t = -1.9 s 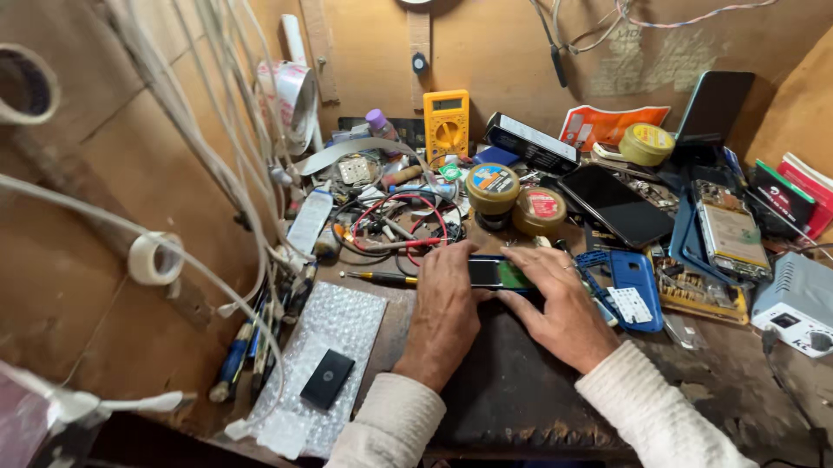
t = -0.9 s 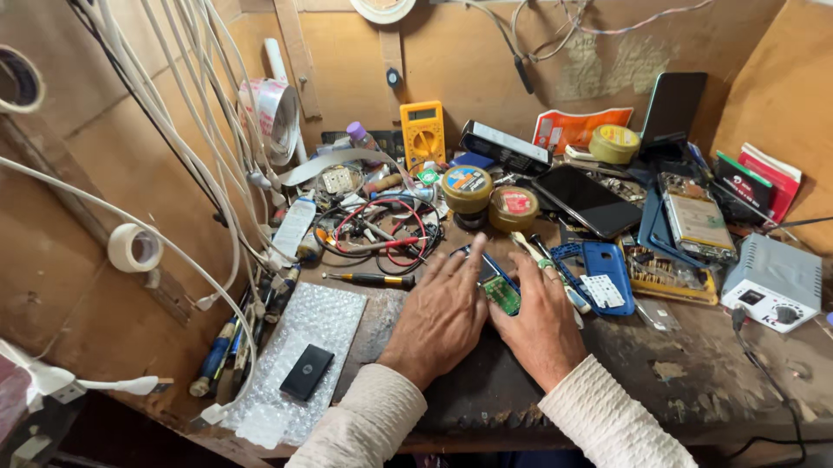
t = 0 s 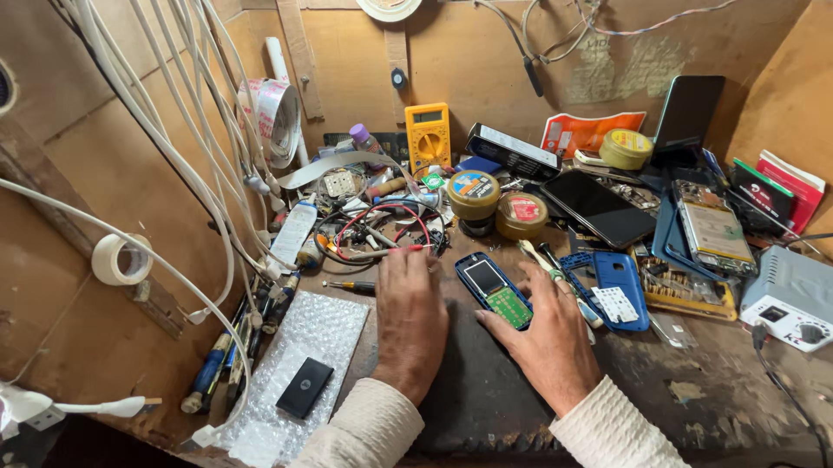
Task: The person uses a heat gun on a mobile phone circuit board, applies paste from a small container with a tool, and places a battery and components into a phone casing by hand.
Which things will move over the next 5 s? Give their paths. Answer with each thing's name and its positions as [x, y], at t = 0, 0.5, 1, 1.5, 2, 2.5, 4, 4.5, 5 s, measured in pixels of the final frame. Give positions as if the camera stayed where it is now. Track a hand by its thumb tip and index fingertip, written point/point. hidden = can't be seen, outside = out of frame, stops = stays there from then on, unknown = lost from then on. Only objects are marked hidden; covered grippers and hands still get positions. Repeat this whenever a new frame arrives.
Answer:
blue phone with exposed green circuit board: [495, 291] [485, 289] [473, 276] [466, 283] [462, 291] [462, 291] [463, 287] [463, 287] [474, 264]
black phone battery: [305, 389] [305, 389] [305, 389] [305, 389] [305, 389] [305, 389] [320, 369] [422, 306] [528, 270]
left hand: [438, 271]/[427, 259] [486, 305]/[447, 255] [481, 310]/[432, 251] [479, 318]/[426, 256] [480, 321]/[432, 259] [479, 315]/[435, 259] [327, 395]/[303, 358] [424, 314]/[425, 288] [483, 277]/[452, 243]
right hand: [483, 316]/[526, 262] [531, 282]/[538, 285] [519, 272]/[517, 240] [482, 208]/[480, 178] [448, 222]/[432, 181] [446, 227]/[425, 191] [478, 294]/[474, 281] [471, 294]/[465, 285] [544, 270]/[541, 271]

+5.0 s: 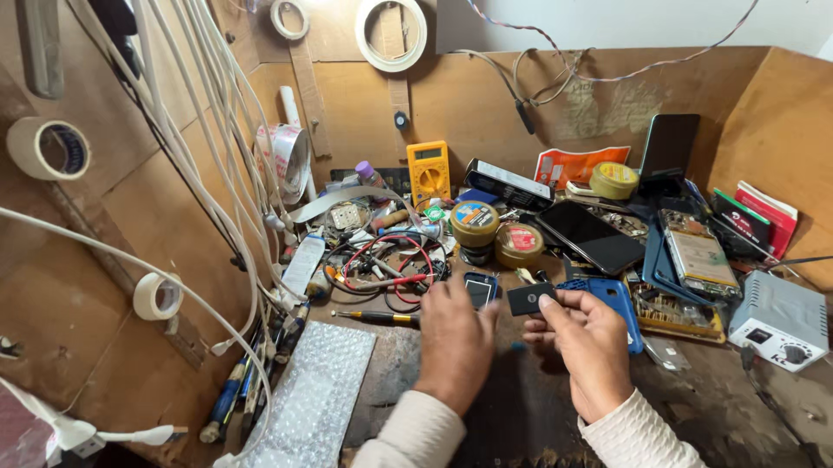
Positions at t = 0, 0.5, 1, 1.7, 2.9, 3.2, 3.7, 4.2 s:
blue phone with exposed green circuit board: [480, 294] [479, 283] [463, 293] [464, 293] [464, 290] [482, 300] stops
black phone battery: [531, 299] [540, 288] [500, 295] [469, 312] [473, 319] hidden hidden hidden
left hand: [489, 306]/[458, 274] [482, 304]/[459, 264] [439, 284]/[461, 279] [442, 288]/[465, 281] [434, 283]/[465, 274] [473, 304]/[460, 271] [485, 315]/[450, 280] [488, 311]/[459, 285]
right hand: [546, 299]/[543, 299] [561, 299]/[551, 301] [518, 292]/[518, 282] [484, 300]/[482, 289] [450, 324]/[470, 293] [505, 309]/[500, 299] [510, 322]/[511, 315] [575, 323]/[580, 317]

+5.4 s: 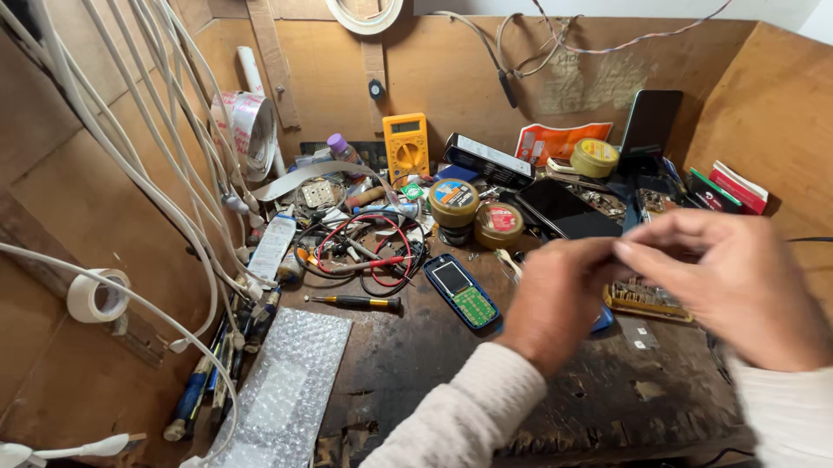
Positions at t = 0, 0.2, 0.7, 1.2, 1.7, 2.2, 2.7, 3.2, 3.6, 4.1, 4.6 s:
blue phone with exposed green circuit board: [462, 292] [462, 292] [462, 292] [459, 293] [454, 289] [449, 285] stops
metal tweezers: [570, 282] [535, 270] [516, 292] [511, 298] [506, 296] [491, 300] [484, 300] stops
left hand: [622, 267]/[621, 249] [528, 248]/[525, 250] [467, 300]/[463, 292] [482, 339]/[478, 320] [489, 318]/[433, 280] [448, 315]/[410, 264] stops
right hand: [636, 253]/[632, 245] [543, 275]/[541, 253] [513, 298]/[514, 289] [514, 304]/[516, 295] [511, 297]/[518, 295] [491, 302]/[494, 298] [485, 305]/[483, 299] stops

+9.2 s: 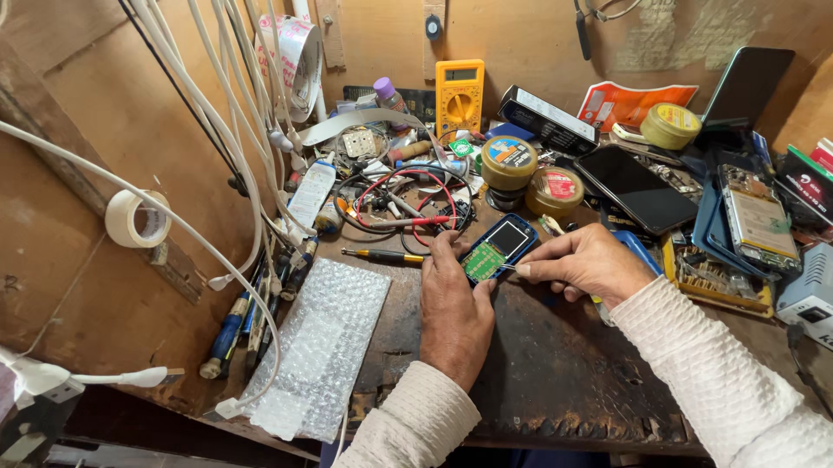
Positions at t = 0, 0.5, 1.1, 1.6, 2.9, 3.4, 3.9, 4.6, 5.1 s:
blue phone with exposed green circuit board: [496, 250] [497, 249] [498, 250] [497, 249] [497, 257] [511, 267] stops
metal tweezers: [527, 266] [529, 266] [529, 266] [529, 266] [560, 290] [567, 278] [562, 275] [557, 269] [557, 269]
left hand: [490, 281]/[455, 234] [491, 281]/[456, 234] [490, 282]/[456, 235] [489, 281]/[455, 235] [501, 289]/[461, 235] [483, 262]/[471, 246] [473, 272]/[466, 247] [478, 277]/[469, 247] [484, 277]/[477, 251]
right hand: [526, 271]/[523, 267] [526, 272]/[524, 270] [525, 272]/[524, 270] [526, 272]/[525, 270] [556, 293]/[562, 283] [569, 286]/[574, 273] [565, 287]/[572, 271] [539, 298]/[538, 287] [538, 302]/[537, 289]

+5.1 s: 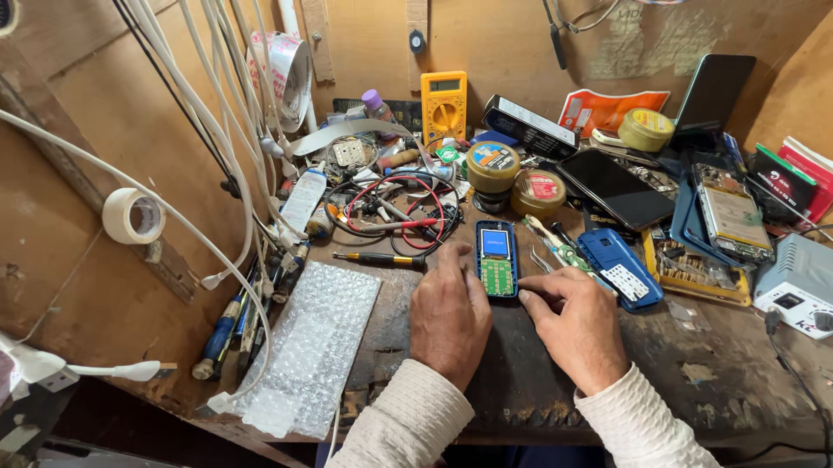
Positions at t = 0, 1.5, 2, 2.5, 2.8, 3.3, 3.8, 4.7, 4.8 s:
blue phone with exposed green circuit board: [496, 260] [497, 246] [493, 249] [487, 239] [484, 246] [479, 247] [477, 252] stops
left hand: [470, 272]/[464, 248] [504, 264]/[470, 209] [499, 269]/[471, 206] [482, 241]/[492, 227] [463, 241]/[485, 232] [461, 246]/[481, 229] [458, 248]/[481, 239] stops
right hand: [525, 296]/[523, 283] [538, 291]/[535, 276] [534, 292]/[534, 279] [532, 295]/[533, 281] [533, 295]/[534, 283] [530, 260]/[527, 252] [499, 251]/[492, 241] [492, 244]/[488, 236] [493, 244]/[489, 235]

